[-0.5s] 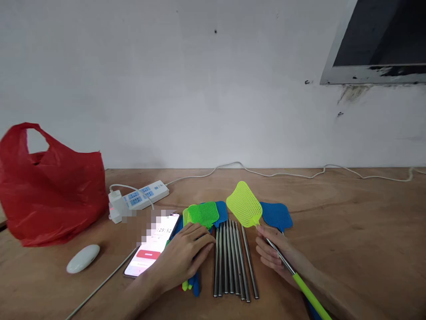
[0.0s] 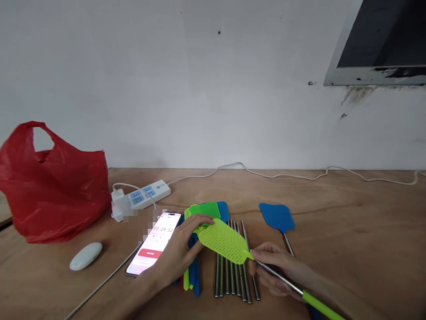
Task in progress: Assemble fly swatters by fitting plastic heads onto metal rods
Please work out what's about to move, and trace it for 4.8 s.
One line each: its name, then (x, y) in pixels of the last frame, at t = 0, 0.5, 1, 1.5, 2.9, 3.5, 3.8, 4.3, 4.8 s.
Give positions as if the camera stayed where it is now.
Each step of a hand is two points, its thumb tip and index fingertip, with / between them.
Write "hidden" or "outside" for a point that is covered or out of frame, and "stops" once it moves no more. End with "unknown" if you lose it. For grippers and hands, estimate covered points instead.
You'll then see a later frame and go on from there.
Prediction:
lime green swatter head: (224, 241) (218, 246) (220, 241) (216, 237) (224, 234) (209, 224) (204, 221) stops
metal rod with lime green handle: (301, 293) (292, 297) (292, 291) (287, 288) (292, 279) (290, 278) (286, 278) (266, 281) (259, 282)
assembled blue fly swatter: (277, 218) (277, 218) (277, 218) (277, 218) (284, 218) (293, 220) stops
left hand: (206, 234)/(213, 226) (210, 229)/(208, 218) (208, 232)/(213, 235) (211, 227)/(206, 238) (209, 229)/(207, 211) (197, 215)/(195, 212) (192, 212)/(192, 210) (192, 219)/(194, 217) (195, 221)/(197, 221)
right hand: (249, 251)/(251, 279) (243, 264)/(241, 287) (246, 261)/(239, 281) (241, 262)/(240, 276) (255, 244)/(241, 241) (264, 226)/(252, 239) (263, 224)/(253, 234) (258, 234)/(250, 223) (259, 234)/(248, 227)

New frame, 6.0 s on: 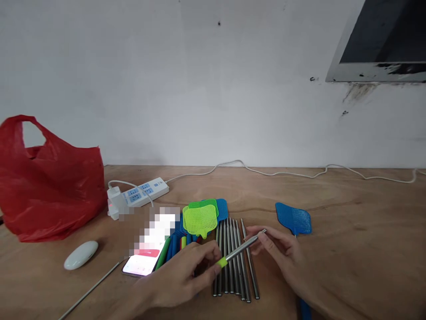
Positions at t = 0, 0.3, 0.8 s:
metal rod with lime green handle: (227, 259) (223, 248) (215, 235)
left hand: (223, 267)/(215, 274) (218, 254)/(212, 259) (212, 242)/(208, 246)
right hand: (258, 232)/(246, 230) (257, 232)/(246, 221) (260, 237)/(248, 224)

